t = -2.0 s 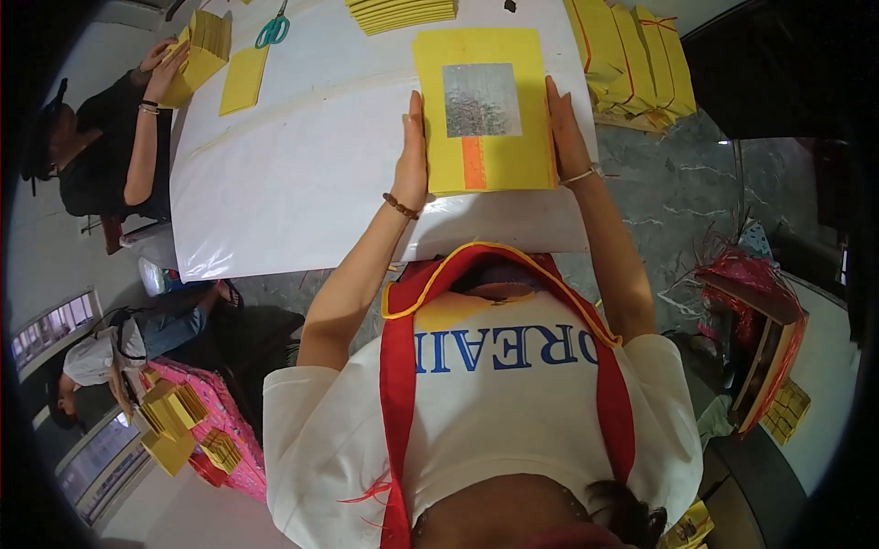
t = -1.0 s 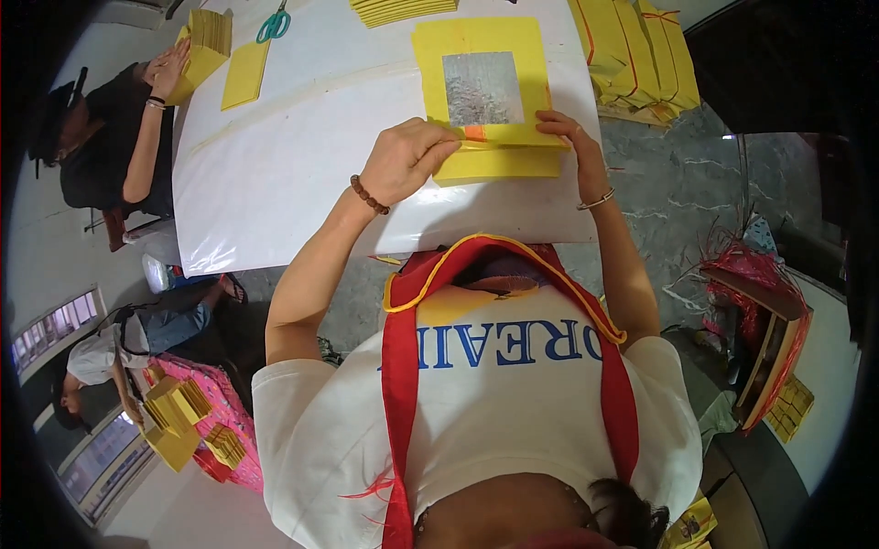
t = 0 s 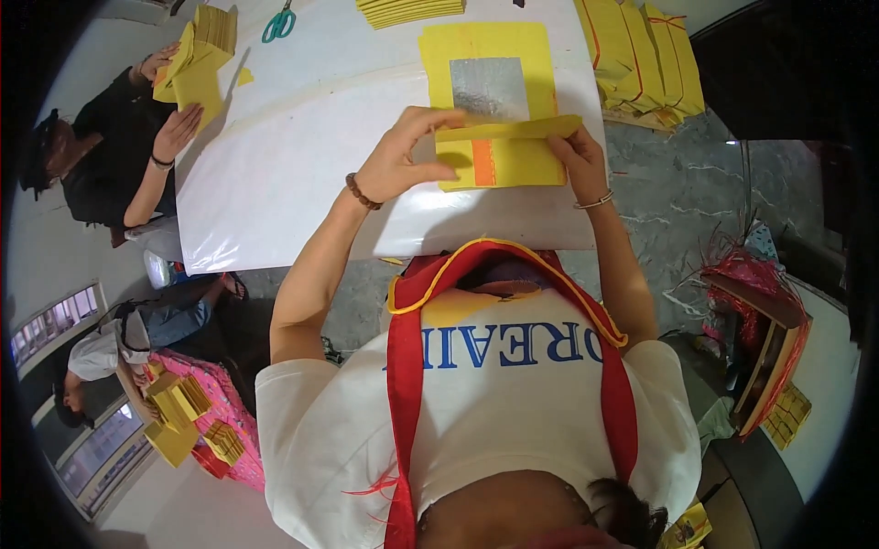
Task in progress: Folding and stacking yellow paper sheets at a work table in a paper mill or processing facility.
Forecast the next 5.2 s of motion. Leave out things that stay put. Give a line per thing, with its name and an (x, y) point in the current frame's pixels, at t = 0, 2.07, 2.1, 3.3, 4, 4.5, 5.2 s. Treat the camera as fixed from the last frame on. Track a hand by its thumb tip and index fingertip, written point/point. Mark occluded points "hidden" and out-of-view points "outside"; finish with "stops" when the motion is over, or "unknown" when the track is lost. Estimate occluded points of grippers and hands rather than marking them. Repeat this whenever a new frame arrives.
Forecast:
bundle of yellow paper sheets: (489, 89) (487, 97) (488, 95) (354, 81) stops
left hand: (455, 154)/(463, 125) (507, 175)/(513, 123) (506, 174)/(511, 124) (377, 101)/(371, 81) (437, 132)/(440, 106) (461, 164)/(461, 153) (457, 158)/(465, 150)
right hand: (547, 143)/(546, 128) (527, 134)/(541, 93) (527, 139)/(541, 94) (528, 178)/(525, 135) (526, 171)/(525, 127) (568, 128)/(535, 117) (546, 170)/(533, 121)

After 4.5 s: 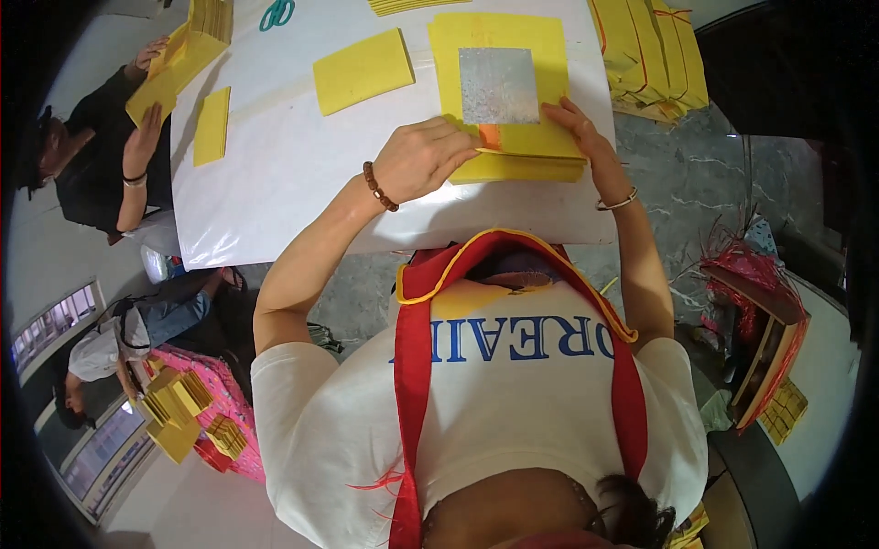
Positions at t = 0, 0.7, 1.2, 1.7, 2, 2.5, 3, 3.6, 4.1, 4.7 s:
left hand: (473, 157)/(472, 146) (469, 151)/(477, 143) (467, 170)/(476, 157) (466, 175)/(476, 161) (474, 180)/(480, 158) (470, 155)/(469, 147) (466, 148)/(464, 146) (469, 148)/(470, 150) (466, 149)/(466, 153) (465, 161)/(477, 122)
right hand: (582, 123)/(547, 111) (558, 165)/(546, 115) (550, 172)/(545, 123) (547, 182)/(552, 117) (555, 169)/(552, 125) (586, 132)/(557, 121) (578, 132)/(555, 120) (579, 133)/(556, 121) unknown

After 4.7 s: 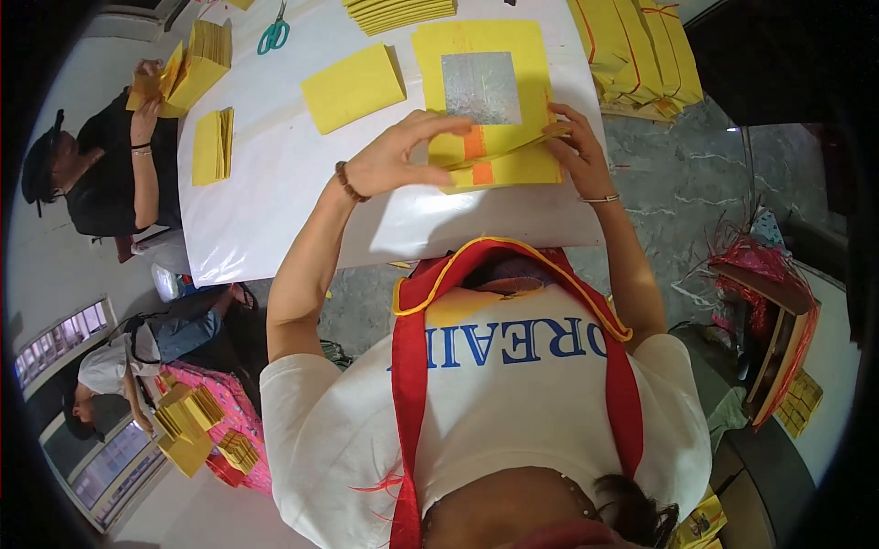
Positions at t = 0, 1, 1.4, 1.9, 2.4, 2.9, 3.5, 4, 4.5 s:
bundle of yellow paper sheets: (482, 95) (489, 149) (500, 153) (492, 89) (486, 99) (489, 90) (488, 73) (486, 79) (529, 51)
left hand: (453, 171)/(462, 133) (457, 199)/(466, 155) (419, 110)/(417, 68) (407, 63)/(414, 35) (417, 107)/(408, 68) (426, 106)/(426, 88) (431, 85)/(417, 59) (417, 78)/(408, 48) (462, 108)/(462, 76)
right hand: (547, 145)/(545, 130) (539, 182)/(534, 156) (549, 174)/(542, 157) (590, 149)/(581, 76) (558, 134)/(558, 94) (565, 111)/(558, 88) (553, 84)/(546, 71) (553, 90)/(541, 73) (562, 90)/(553, 77)

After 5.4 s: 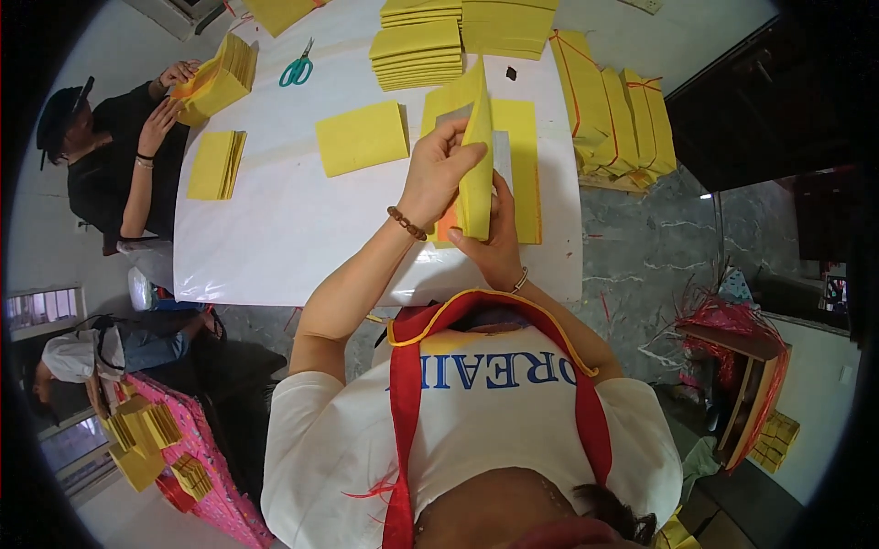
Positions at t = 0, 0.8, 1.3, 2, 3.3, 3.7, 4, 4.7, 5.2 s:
bundle of yellow paper sheets: (463, 154) (473, 175) stops
left hand: (481, 144)/(485, 125) (496, 178)/(497, 182) (486, 172)/(489, 182) (478, 170)/(486, 183) (473, 171)/(483, 185) (466, 165)/(478, 177) stops
right hand: (453, 235)/(485, 171) (521, 172)/(498, 156) (521, 170)/(495, 161) (520, 172)/(494, 163) (527, 168)/(496, 157) unknown

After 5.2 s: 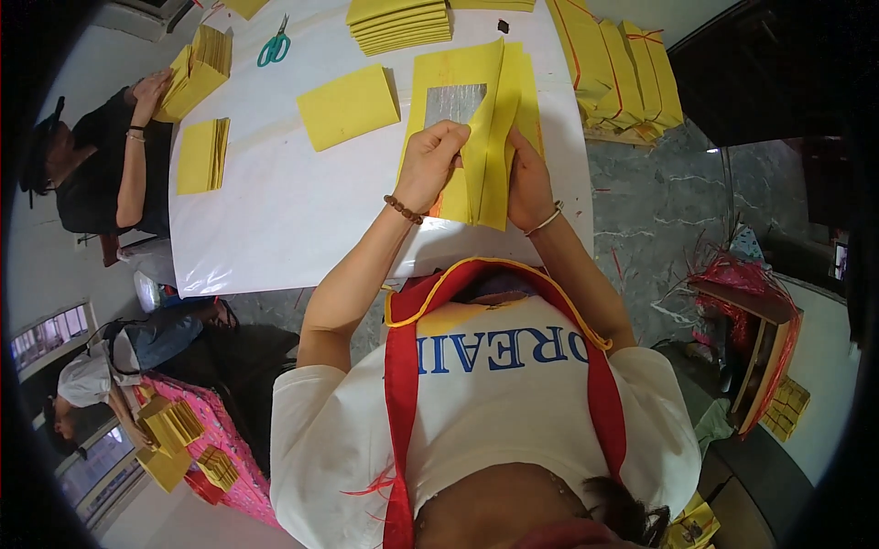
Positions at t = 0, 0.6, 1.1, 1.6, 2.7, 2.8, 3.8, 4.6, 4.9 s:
left hand: (465, 128)/(473, 142) (462, 131)/(475, 141) (465, 133)/(475, 142) (466, 131)/(477, 144) (466, 131)/(477, 144) (466, 131)/(477, 145) (466, 130)/(474, 147) (465, 130)/(482, 137) (386, 111)/(388, 96)

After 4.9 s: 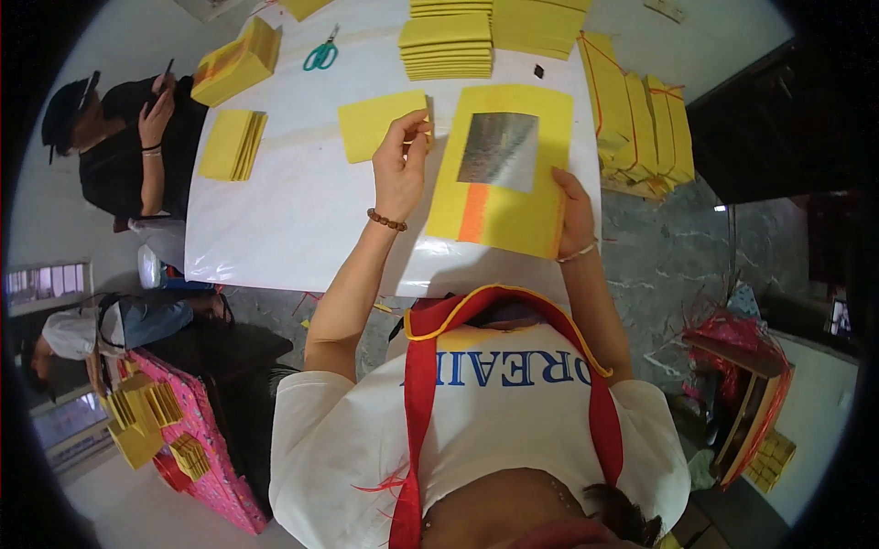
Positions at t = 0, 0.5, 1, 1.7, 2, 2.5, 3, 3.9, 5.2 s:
bundle of yellow paper sheets: (501, 167) (524, 195) (513, 218) (513, 168) (511, 170) (514, 169) (509, 171) (505, 130) (392, 125)
left hand: (429, 136)/(432, 122) (482, 202)/(489, 185) (479, 224)/(485, 206) (477, 178)/(465, 150) (475, 179)/(454, 134) (477, 177)/(462, 140) (520, 216)/(534, 178) (471, 158)/(488, 127) (403, 152)/(404, 128)
right hand: (557, 171)/(533, 164) (591, 191)/(571, 171) (540, 235)/(536, 207) (549, 194)/(555, 173) (546, 194)/(551, 173) (546, 190)/(552, 170) (546, 196)/(553, 175) (550, 230)/(577, 181) (534, 238)/(540, 205)

